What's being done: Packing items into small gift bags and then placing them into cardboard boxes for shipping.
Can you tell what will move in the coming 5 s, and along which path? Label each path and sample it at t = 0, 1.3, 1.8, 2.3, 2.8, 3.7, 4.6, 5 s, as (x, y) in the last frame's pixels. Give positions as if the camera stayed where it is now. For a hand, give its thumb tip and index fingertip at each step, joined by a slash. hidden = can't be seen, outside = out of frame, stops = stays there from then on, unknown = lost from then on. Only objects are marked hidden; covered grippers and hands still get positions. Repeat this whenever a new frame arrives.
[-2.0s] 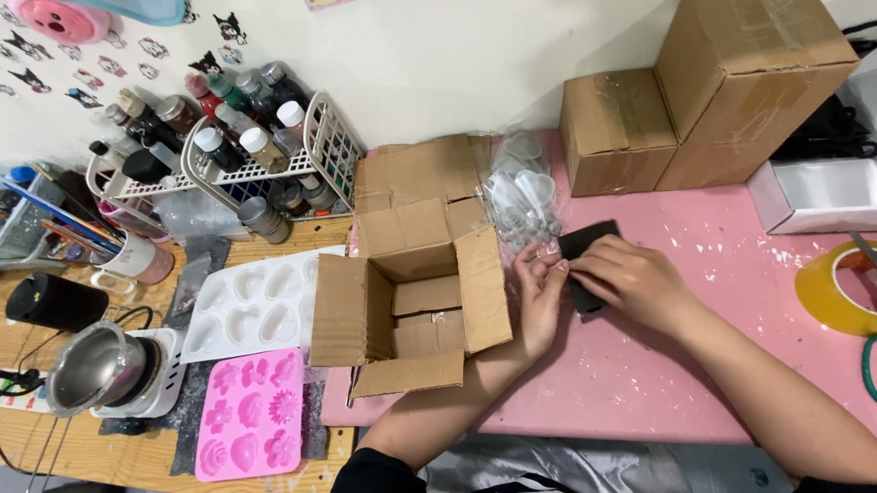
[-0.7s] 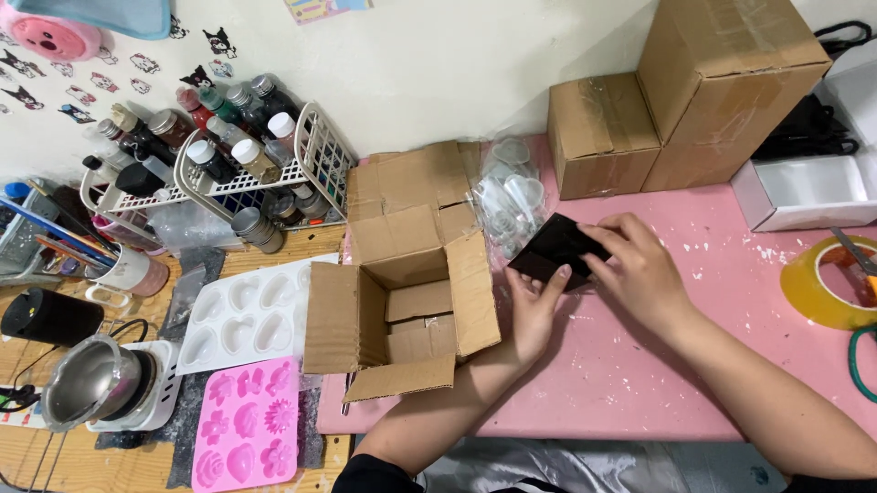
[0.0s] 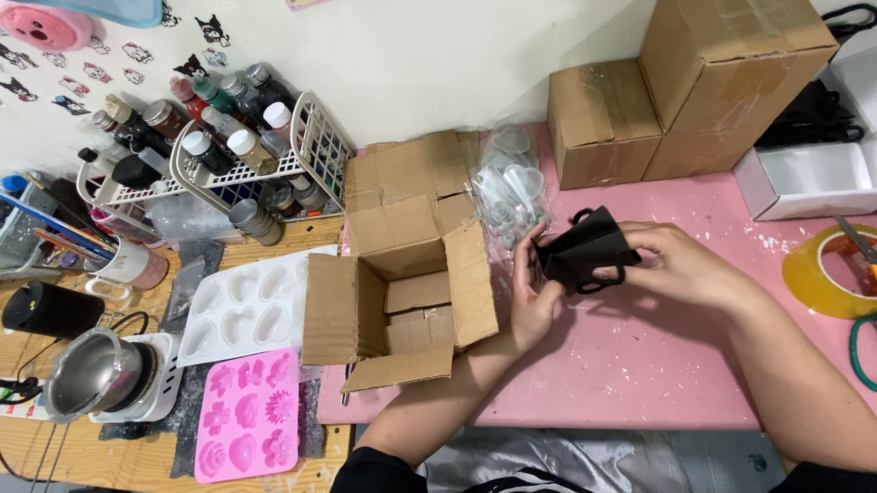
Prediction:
small black gift bag: (586, 251) (611, 298) (611, 303) (611, 300) (605, 293) (613, 279) (603, 285) (602, 285)
plastic-wrapped gray flower piece: hidden (511, 243) (519, 244) (532, 224) (613, 262) (586, 271) stops
plastic-wrapped gray flower piece: (529, 219) (529, 219) (529, 219) (529, 219) (529, 219) (529, 219) (542, 226) (587, 178)
left hand: (557, 282)/(542, 225) (599, 316)/(586, 299) (592, 337)/(588, 319) (594, 340)/(591, 320) (593, 325)/(588, 309) (600, 303)/(587, 284) (593, 309)/(577, 288) (592, 309)/(582, 293)
right hand: (603, 273)/(588, 251) (565, 225)/(563, 206) (508, 236)/(517, 217) (532, 215)/(535, 200) (652, 254)/(642, 236) (576, 218)/(585, 202) (553, 204)/(552, 192) (625, 171)/(620, 158)

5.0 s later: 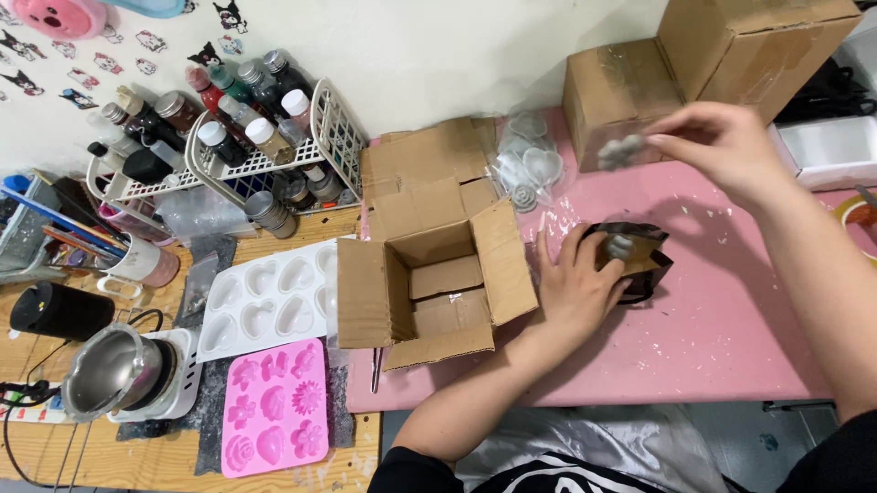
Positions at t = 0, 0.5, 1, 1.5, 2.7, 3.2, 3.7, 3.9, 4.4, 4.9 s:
small black gift bag: (634, 260) (636, 261) (628, 261) (635, 259) (613, 267) (670, 213) (483, 258) (472, 266) (476, 269) (451, 262)
small open cardboard box: (437, 285) (437, 285) (437, 285) (437, 285) (434, 288) (476, 287) (479, 280) (483, 282) (480, 282) (457, 282)
plastic-wrapped gray flower piece: (621, 152) (639, 235) (626, 251) hidden hidden hidden hidden hidden hidden hidden
left hand: (624, 285)/(614, 269) (622, 286)/(612, 274) (625, 287)/(618, 273) (622, 274)/(613, 224) (505, 389)/(466, 339) (596, 414)/(575, 339) (516, 377)/(529, 336) (517, 375)/(529, 342) (513, 378)/(527, 344) (492, 367)/(510, 338)
right hand: (658, 145)/(652, 132) (685, 235)/(679, 218) (639, 280)/(651, 267) (635, 284)/(627, 239) (624, 287)/(626, 241) (671, 235)/(710, 185) (499, 259)/(505, 222) (478, 262)/(477, 227) (505, 275)/(503, 232) (486, 238)/(494, 186)

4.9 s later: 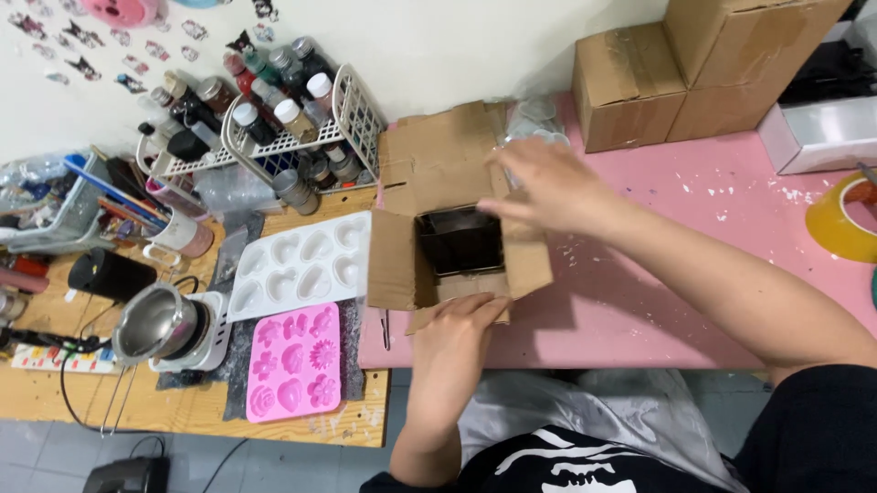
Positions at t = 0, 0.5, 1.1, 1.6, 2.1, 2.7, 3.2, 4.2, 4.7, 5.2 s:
small black gift bag: hidden hidden (836, 58) (857, 50) outside (583, 189) (596, 203) (614, 224) (621, 222) (626, 221)
small open cardboard box: (460, 257) (435, 258) stops
left hand: (486, 325)/(503, 299) (664, 325)/(673, 294) (576, 234)/(572, 224) (584, 236)/(578, 229) (600, 232)/(592, 220) (568, 205)/(569, 197) (590, 211)/(587, 196) (606, 251)/(594, 220) (609, 233)/(587, 210) (606, 235)/(581, 206)
right hand: (484, 210)/(492, 163) (807, 86)/(826, 80) (788, 96)/(798, 81) (799, 83)/(808, 74) outside (611, 248)/(603, 232) (643, 204)/(642, 182) (638, 239)/(628, 225) (653, 249)/(637, 234) (652, 250)/(638, 241)

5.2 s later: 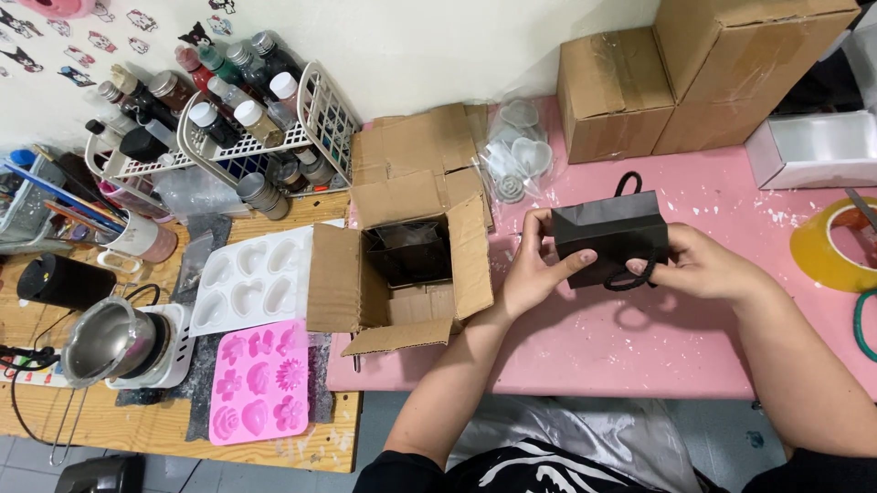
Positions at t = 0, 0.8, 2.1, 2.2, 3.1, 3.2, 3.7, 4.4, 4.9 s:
small black gift bag: (608, 240) (591, 259) (580, 251) (582, 251) (584, 256) (586, 256) (597, 250) stops
plastic-wrapped gray rose piece: (508, 186) (508, 186) (507, 199) (510, 200) (583, 232) (580, 231) (591, 239) (580, 241) (580, 241)
plastic-wrapped gray heart piece: (532, 155) (532, 155) (532, 155) (532, 155) (532, 155) (532, 155) (532, 155) (528, 161) (576, 148)
left hand: (588, 257)/(563, 222) (587, 270)/(567, 253) (578, 267)/(548, 234) (578, 267)/(548, 234) (583, 266)/(541, 212) (583, 266)/(543, 214) (585, 263)/(584, 251) (584, 267)/(578, 264) (586, 273)/(580, 262)
right hand: (635, 270)/(621, 260) (617, 281)/(610, 259) (511, 181)/(513, 178) (512, 178)/(513, 176) (611, 239)/(606, 214) (598, 244)/(597, 220) (593, 237)/(590, 190) (528, 174)/(539, 118) (591, 155)/(603, 138)

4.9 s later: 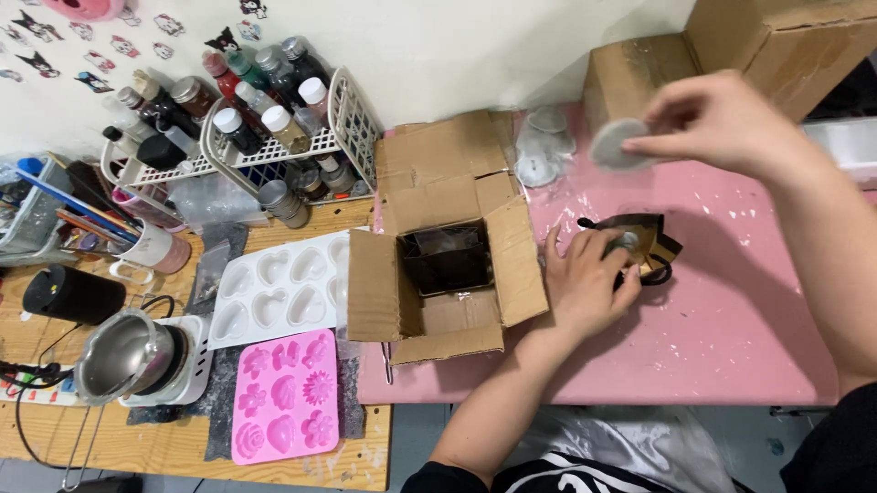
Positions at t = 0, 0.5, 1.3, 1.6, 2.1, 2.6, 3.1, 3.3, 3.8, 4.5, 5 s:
small black gift bag: (641, 248) (641, 252) (648, 254) (641, 251) (632, 246) (626, 245) (623, 249) (624, 249) (631, 248) stops
plastic-wrapped gray heart piece: (621, 145) (637, 243) (632, 249) (625, 231) (618, 239) (618, 239) (618, 239) (618, 239) (618, 239) hidden hidden
plastic-wrapped gray heart piece: (536, 168) (536, 168) (536, 168) (536, 168) (536, 168) (539, 166) (547, 186) (548, 187) (670, 182) (645, 225) (630, 247)
left hand: (635, 271)/(625, 261) (641, 272)/(614, 219) (645, 267)/(627, 220) (639, 267)/(649, 252) (641, 271)/(619, 263) (637, 274)/(610, 270) (635, 275)/(610, 264) (636, 276)/(611, 264) (642, 278)/(620, 270) (637, 283)/(626, 269) (636, 274)/(617, 232)
right hand: (638, 152)/(649, 135) (671, 258)/(669, 244) (673, 256)/(673, 240) (650, 229)/(653, 217) (588, 177)/(598, 161) (546, 185)/(576, 176) (560, 204)/(577, 196) (567, 195)/(579, 193) (692, 194)/(684, 168) (680, 226)/(680, 211) (671, 255)/(659, 236)

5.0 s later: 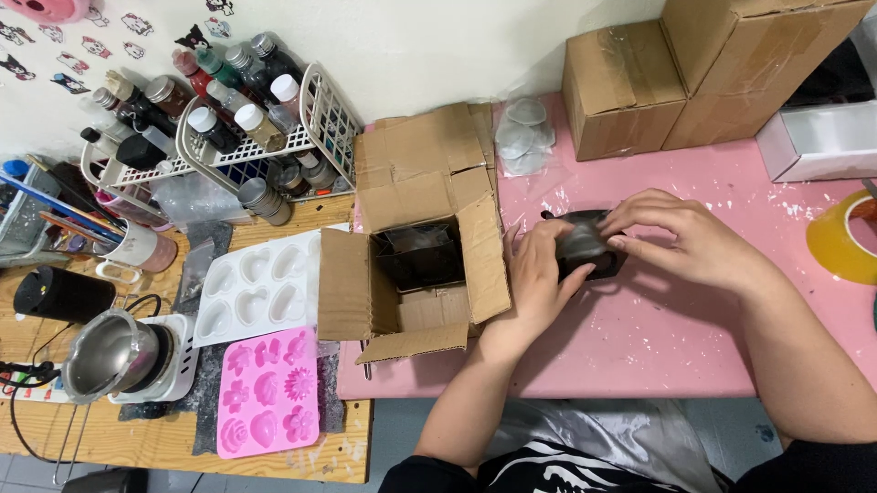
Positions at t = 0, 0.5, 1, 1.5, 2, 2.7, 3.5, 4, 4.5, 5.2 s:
small black gift bag: (589, 246) (590, 245) (591, 182) (412, 283) (472, 306) (472, 306) hidden hidden hidden hidden
small open cardboard box: (418, 275) (418, 275) (418, 275) (419, 272) (504, 278) (560, 231) (554, 259) (551, 248) (557, 243) (563, 246)
left hand: (590, 269)/(568, 228) (587, 262)/(560, 209) (501, 405)/(495, 384) (403, 350)/(397, 341) (421, 354)/(416, 347) (497, 291)/(459, 242) (522, 337)/(548, 268) (470, 303)/(525, 235) (542, 260)/(547, 223) (551, 261)/(554, 246)
right hand: (621, 249)/(610, 230) (601, 262)/(588, 213) (625, 195)/(636, 159) (417, 275)/(411, 243) (508, 265)/(523, 227) (658, 246)/(657, 205) (605, 360)/(576, 278) (594, 267)/(591, 257) (570, 247)/(564, 225) (573, 176)/(609, 115)

